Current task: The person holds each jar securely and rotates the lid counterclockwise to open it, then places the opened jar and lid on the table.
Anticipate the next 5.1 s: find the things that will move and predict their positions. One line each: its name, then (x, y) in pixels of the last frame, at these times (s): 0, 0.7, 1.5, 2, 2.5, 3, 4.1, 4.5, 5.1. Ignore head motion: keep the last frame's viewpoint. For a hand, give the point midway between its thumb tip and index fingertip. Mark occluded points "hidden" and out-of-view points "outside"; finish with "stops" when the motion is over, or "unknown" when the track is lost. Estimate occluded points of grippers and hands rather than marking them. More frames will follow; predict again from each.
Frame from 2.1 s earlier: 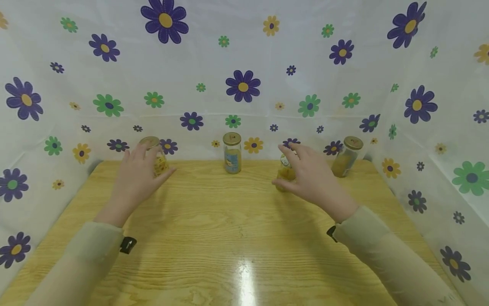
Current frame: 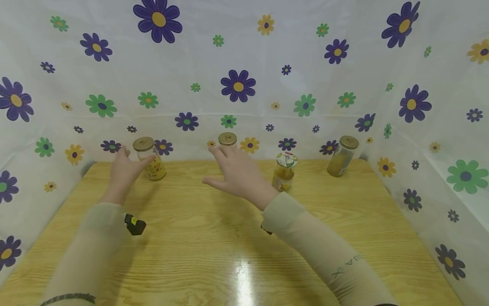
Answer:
glass jar with yellow label: (151, 162) (151, 162) (151, 160) (156, 162) (171, 160) (192, 162) (235, 191) (242, 199) (243, 197)
gold metal lid: (144, 144) (144, 144) (143, 144) (148, 145) (166, 143) (190, 141) (236, 162) (241, 170) (244, 169)
left hand: (137, 149) (150, 154) (151, 156) (156, 159) (173, 160) (193, 162) (237, 184) (242, 194) (244, 192)
right hand: (201, 163) (206, 169) (212, 176) (216, 175) (218, 172) (219, 164) (215, 154) (218, 163) (223, 169)

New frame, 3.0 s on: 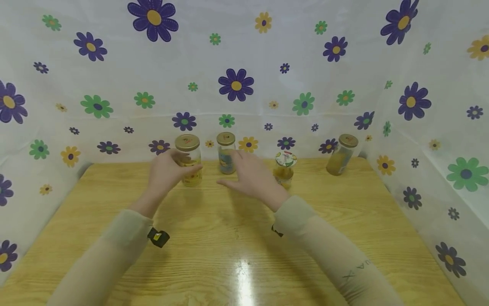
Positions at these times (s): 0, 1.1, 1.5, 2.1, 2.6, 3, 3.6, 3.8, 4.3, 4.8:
glass jar with yellow label: (190, 162) (234, 192) (241, 200) (243, 199) (243, 201) (246, 207) (250, 213) stops
gold metal lid: (187, 142) (234, 162) (240, 171) (244, 171) (246, 173) (247, 178) (250, 184) (250, 185) (251, 184) (255, 180)
left hand: (191, 162) (235, 184) (241, 194) (243, 192) (244, 190) (245, 195) (247, 203) stops
right hand: (217, 164) (213, 155) (216, 164) (222, 170) (222, 173) (223, 179) (227, 188) (227, 189) (227, 189) (230, 185)

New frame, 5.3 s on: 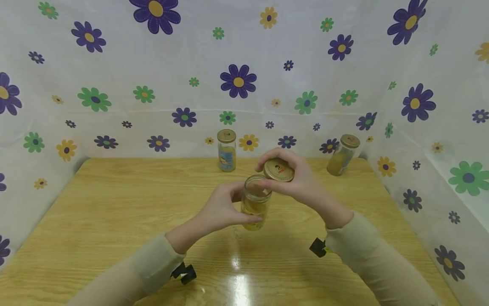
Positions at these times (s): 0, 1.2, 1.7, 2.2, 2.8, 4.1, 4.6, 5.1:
glass jar with yellow label: (255, 206) (267, 201) (275, 200) (280, 203) (283, 205) (297, 208) (302, 205) (302, 203)
gold metal lid: (279, 170) (313, 192) (315, 203) (309, 219) (309, 232) (308, 243) stops
left hand: (254, 201) (265, 199) (272, 198) (277, 203) (279, 204) (291, 206) (295, 202) (297, 199)
right hand: (250, 172) (285, 192) (288, 202) (283, 219) (285, 228) (289, 239) stops

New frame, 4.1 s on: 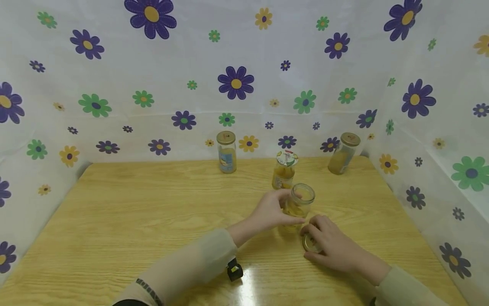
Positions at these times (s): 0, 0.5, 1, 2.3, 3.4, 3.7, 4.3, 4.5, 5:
glass jar with yellow label: (297, 208) (302, 205) (303, 203) (316, 197) stops
left hand: (292, 206) (296, 202) (298, 199) (309, 196) (308, 196) (306, 189) (293, 171) (286, 162) (264, 141)

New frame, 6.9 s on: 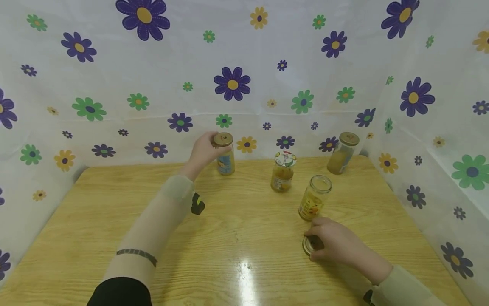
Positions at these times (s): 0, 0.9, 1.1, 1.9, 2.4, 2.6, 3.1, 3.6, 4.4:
glass jar with blue label: (225, 161) (225, 161) (226, 160) (226, 158) (223, 160) (223, 160) (223, 162) (230, 165) (245, 175)
gold metal lid: (223, 139) (223, 139) (223, 138) (223, 138) (223, 139) (222, 140) (223, 144) (233, 145) (252, 153)
left hand: (219, 141) (223, 147) (223, 148) (223, 150) (222, 151) (222, 151) (223, 155) (233, 159) (251, 168)

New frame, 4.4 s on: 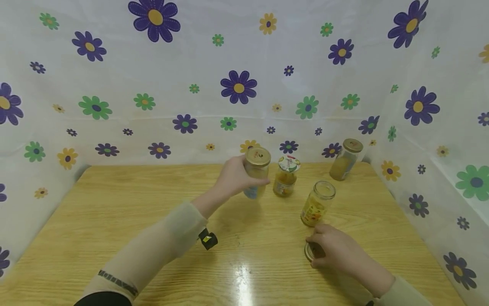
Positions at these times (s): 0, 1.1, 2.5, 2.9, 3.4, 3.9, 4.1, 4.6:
glass jar with blue label: (256, 177) (261, 199) (268, 221) (269, 221) (270, 221) (270, 223) stops
gold metal lid: (258, 156) (265, 180) (271, 194) (273, 192) (276, 192) (277, 196) stops
left hand: (256, 171) (263, 192) (272, 206) (273, 201) (274, 204) (275, 207) stops
right hand: (297, 248) (294, 242) (248, 187) (250, 188) (252, 189) (252, 194) stops

